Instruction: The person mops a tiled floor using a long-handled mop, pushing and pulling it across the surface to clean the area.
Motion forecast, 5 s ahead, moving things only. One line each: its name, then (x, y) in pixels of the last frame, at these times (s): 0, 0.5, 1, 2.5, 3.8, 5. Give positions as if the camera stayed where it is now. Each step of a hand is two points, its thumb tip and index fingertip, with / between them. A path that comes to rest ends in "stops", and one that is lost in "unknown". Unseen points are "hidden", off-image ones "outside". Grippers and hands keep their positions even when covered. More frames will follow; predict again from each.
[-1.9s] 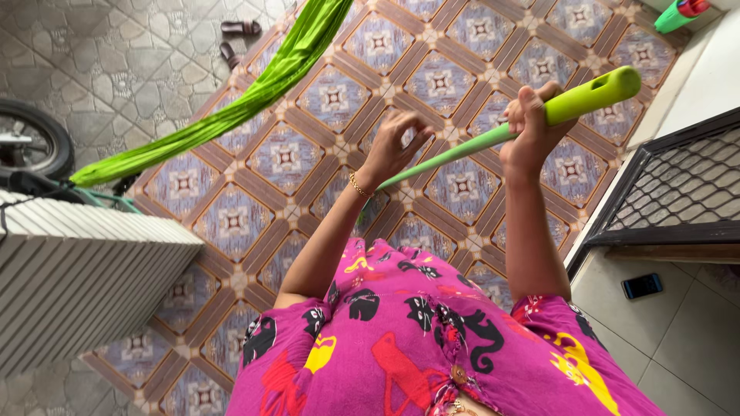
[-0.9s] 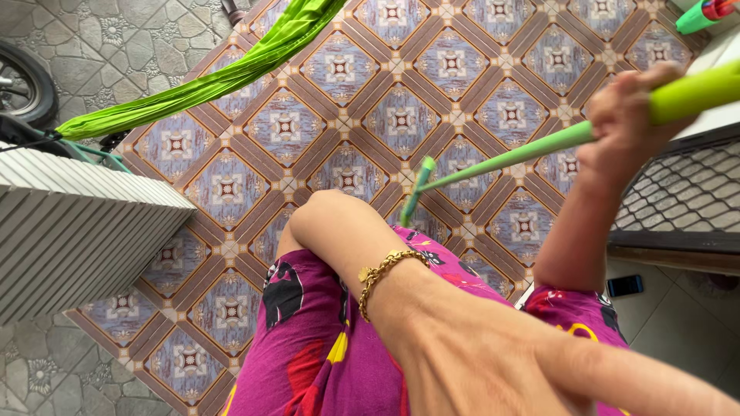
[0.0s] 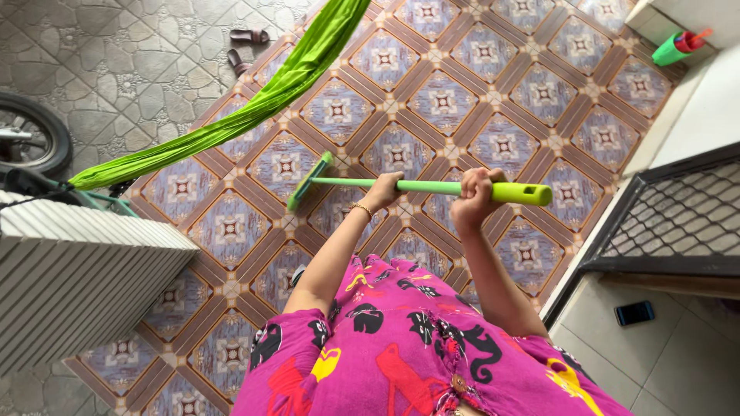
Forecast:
green long-handled mop: (385, 185) (459, 202) (427, 212) (452, 220) (389, 199) (357, 204)
left hand: (408, 189)/(403, 184) (485, 209)/(481, 204) (453, 221)/(447, 217) (472, 226)/(469, 218) (413, 205)/(413, 201) (381, 214)/(370, 206)
right hand: (482, 170)/(485, 186) (505, 154)/(517, 161) (487, 198)/(500, 210) (472, 199)/(486, 212) (472, 183)/(477, 197) (436, 207)/(439, 218)

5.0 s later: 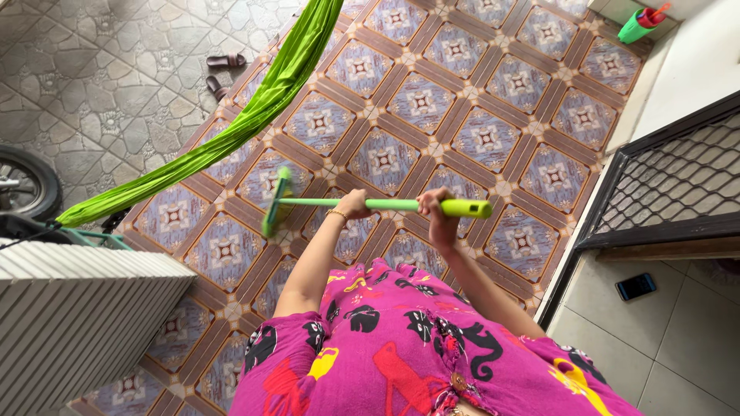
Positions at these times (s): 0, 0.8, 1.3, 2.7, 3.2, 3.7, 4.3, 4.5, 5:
green long-handled mop: (353, 203) (442, 210) (370, 200) (412, 208) (344, 191) (427, 202) (395, 203) (367, 200) (377, 191)
left hand: (377, 211)/(365, 205) (463, 216)/(460, 205) (392, 209)/(384, 202) (437, 215)/(427, 210) (363, 196)/(358, 195) (455, 204)/(449, 202) (422, 206)/(413, 206) (395, 204)/(385, 200) (401, 197)/(392, 192)
right hand: (430, 196)/(434, 207) (440, 173)/(455, 181) (444, 188)/(453, 193) (483, 187)/(495, 196) (418, 191)/(420, 201) (477, 159)/(490, 168) (473, 168)/(482, 179) (445, 173)/(453, 186) (475, 169)/(478, 181)

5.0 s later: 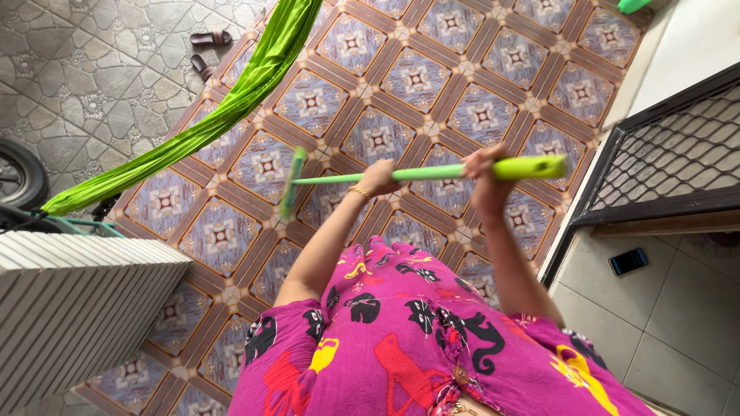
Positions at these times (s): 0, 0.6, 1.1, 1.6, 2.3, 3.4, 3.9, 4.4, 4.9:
green long-handled mop: (378, 176) (436, 188) (371, 191) (428, 179) (484, 170) (495, 158) (453, 158) (380, 155) (481, 164)
left hand: (402, 182)/(393, 177) (461, 190)/(453, 183) (396, 197)/(386, 190) (453, 184)/(448, 182) (501, 186)/(492, 177) (509, 179)/(499, 172) (467, 178)/(460, 173) (396, 172)/(386, 164) (496, 185)/(491, 181)
right hand: (480, 152)/(483, 165) (459, 138)/(475, 148) (460, 178)/(466, 190) (570, 168)/(565, 182) (553, 156)/(564, 172) (565, 127)/(575, 147) (556, 134)/(557, 151) (464, 161)/(465, 171) (559, 138)/(564, 155)

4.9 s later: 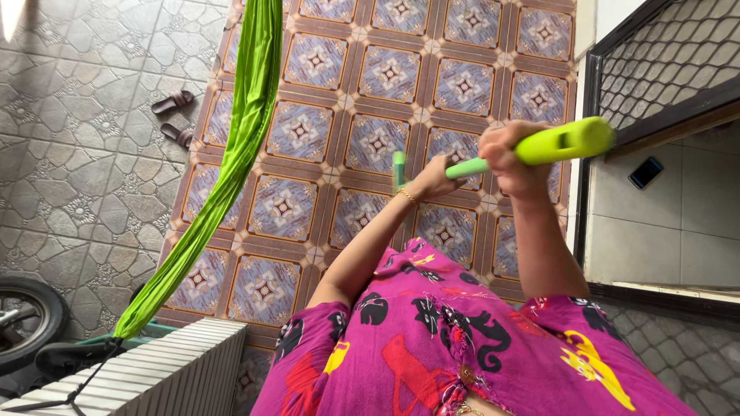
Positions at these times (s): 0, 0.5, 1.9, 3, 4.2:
green long-handled mop: (437, 177) (405, 193) (429, 194) (403, 193) (358, 202)
left hand: (465, 181)/(459, 178) (432, 197)/(423, 194) (455, 193)/(448, 188) (432, 194)/(422, 186) (378, 203)/(369, 197)
right hand: (492, 150)/(505, 162) (490, 153)/(500, 163) (437, 165)/(456, 172) (512, 149)/(518, 167) (442, 175)/(445, 185)

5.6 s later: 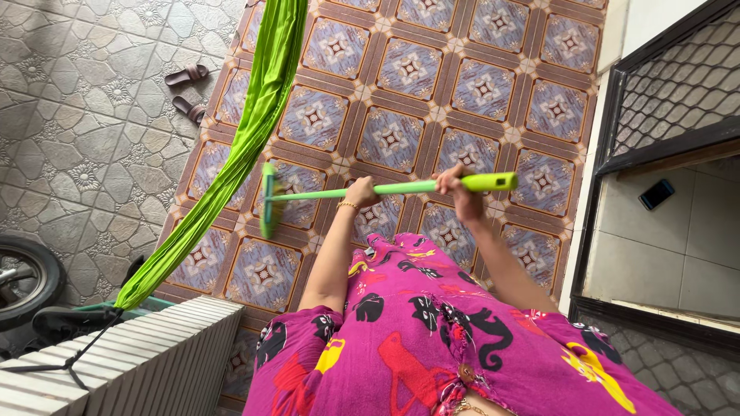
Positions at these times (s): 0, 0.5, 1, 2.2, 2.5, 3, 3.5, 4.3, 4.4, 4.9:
green long-handled mop: (361, 191) (428, 187) (437, 191) (452, 184) (441, 195) (371, 196) (386, 186) (402, 191) (384, 194) (358, 202)
left hand: (385, 197)/(375, 190) (462, 199)/(448, 192) (462, 185)/(457, 177) (474, 181)/(469, 173) (462, 191)/(459, 184) (394, 192)/(393, 184) (406, 180)/(401, 175) (426, 188)/(423, 179) (409, 192)/(403, 181) (377, 188)/(374, 189)
right hand: (449, 176)/(450, 186) (552, 152)/(559, 171) (506, 163)/(519, 176) (552, 165)/(566, 180) (488, 187)/(507, 195) (462, 185)/(462, 196) (488, 172)/(488, 182) (502, 157)/(508, 171) (474, 167)/(480, 181) (451, 196)/(450, 205)

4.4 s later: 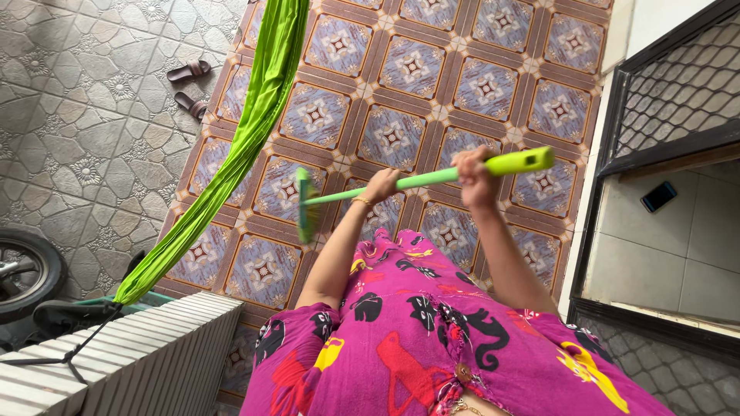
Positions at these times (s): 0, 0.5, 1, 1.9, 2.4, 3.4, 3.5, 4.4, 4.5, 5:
green long-handled mop: (382, 187) (356, 195) (451, 176) (376, 186) (405, 180) (408, 181) (397, 182) (479, 182) (477, 185) (396, 190)
left hand: (406, 187)/(400, 176) (374, 183)/(372, 184) (466, 162)/(467, 170) (397, 186)/(397, 180) (424, 173)/(422, 170) (429, 182)/(429, 171) (418, 182)/(419, 173) (497, 185)/(495, 175) (495, 177)/(495, 179) (420, 195)/(422, 183)
right hand: (471, 159)/(477, 173) (448, 189)/(447, 198) (515, 146)/(530, 162) (457, 170)/(463, 181) (521, 157)/(517, 172) (495, 160)/(502, 174) (485, 161)/(491, 173) (547, 145)/(567, 163) (517, 151)/(525, 160) (486, 181)/(489, 192)

